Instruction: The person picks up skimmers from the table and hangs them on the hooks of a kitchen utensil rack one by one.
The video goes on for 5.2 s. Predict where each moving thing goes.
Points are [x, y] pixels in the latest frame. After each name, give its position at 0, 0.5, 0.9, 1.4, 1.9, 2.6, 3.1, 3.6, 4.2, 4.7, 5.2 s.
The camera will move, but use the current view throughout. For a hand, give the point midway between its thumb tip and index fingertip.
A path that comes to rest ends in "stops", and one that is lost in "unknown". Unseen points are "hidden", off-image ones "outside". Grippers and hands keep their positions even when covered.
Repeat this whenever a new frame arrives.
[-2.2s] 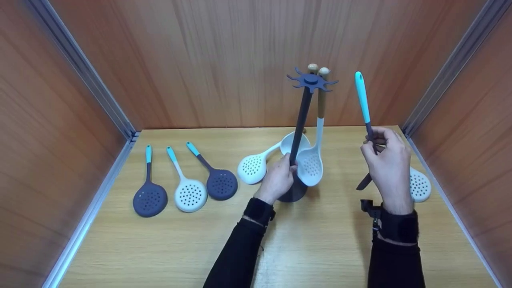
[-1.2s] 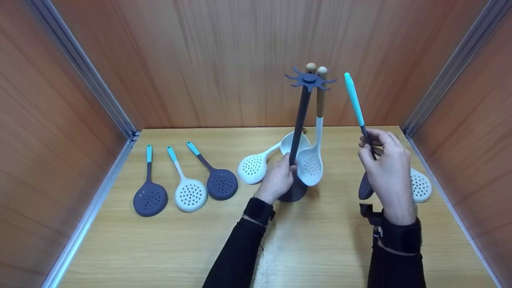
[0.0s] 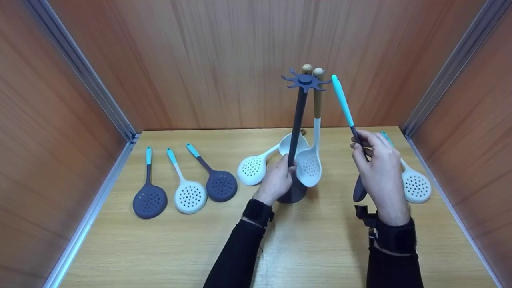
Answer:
dark skimmer with turquoise handle: [355, 135] [351, 136] [344, 136] [333, 137] stops
right hand: [351, 139] [346, 138] [341, 138] [329, 140] [325, 141] [334, 137] [349, 135] [361, 139] [372, 145] [381, 149] [389, 155]

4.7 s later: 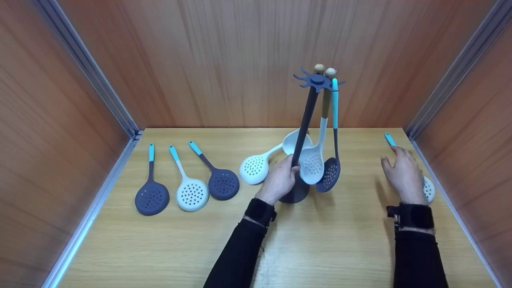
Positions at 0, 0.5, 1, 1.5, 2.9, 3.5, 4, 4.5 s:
white skimmer with turquoise handle: [426, 184] [426, 184] [407, 168] [408, 168] [394, 175] [395, 175] [395, 168] [395, 161]
right hand: [385, 151] [393, 158] [394, 162] [394, 167] [391, 172] [389, 173] [390, 165] [389, 155]

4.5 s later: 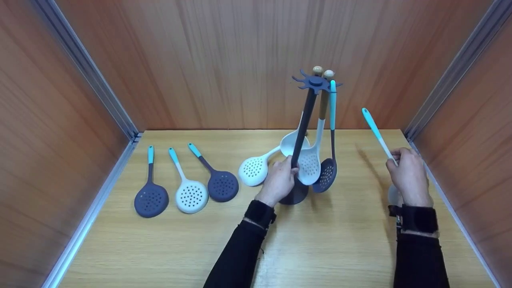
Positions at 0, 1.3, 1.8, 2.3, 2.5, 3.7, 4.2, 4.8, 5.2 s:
white skimmer with turquoise handle: [390, 157] [388, 144] [388, 142] [386, 141] [384, 142] [372, 148] [368, 150] [362, 151] [354, 151]
right hand: [387, 157] [386, 146] [385, 144] [384, 146] [384, 147] [372, 155] [369, 157] [361, 157] [352, 158]

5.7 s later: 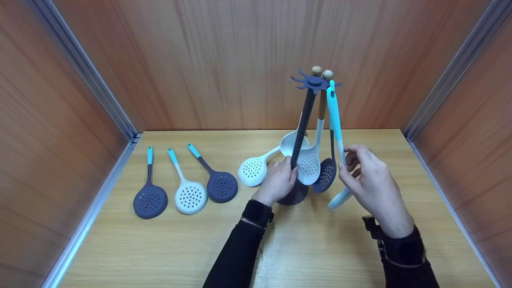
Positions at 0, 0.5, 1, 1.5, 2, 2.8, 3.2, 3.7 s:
white skimmer with turquoise handle: [341, 151] [331, 151] [324, 150] [325, 147] [324, 146] [340, 130] stops
dark utensil rack with hooks: [300, 137] [300, 136] [300, 136] [300, 136] [299, 136] [311, 129] stops
left hand: [293, 167] [293, 167] [293, 167] [294, 170] [293, 169] [303, 161] stops
right hand: [339, 158] [328, 161] [320, 162] [323, 159] [328, 160] [325, 158] [311, 151] [304, 138]

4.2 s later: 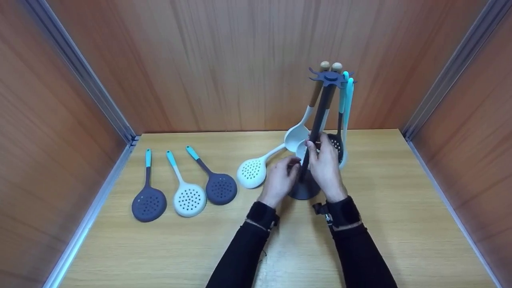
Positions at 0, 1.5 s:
left hand: [296, 161] [264, 162]

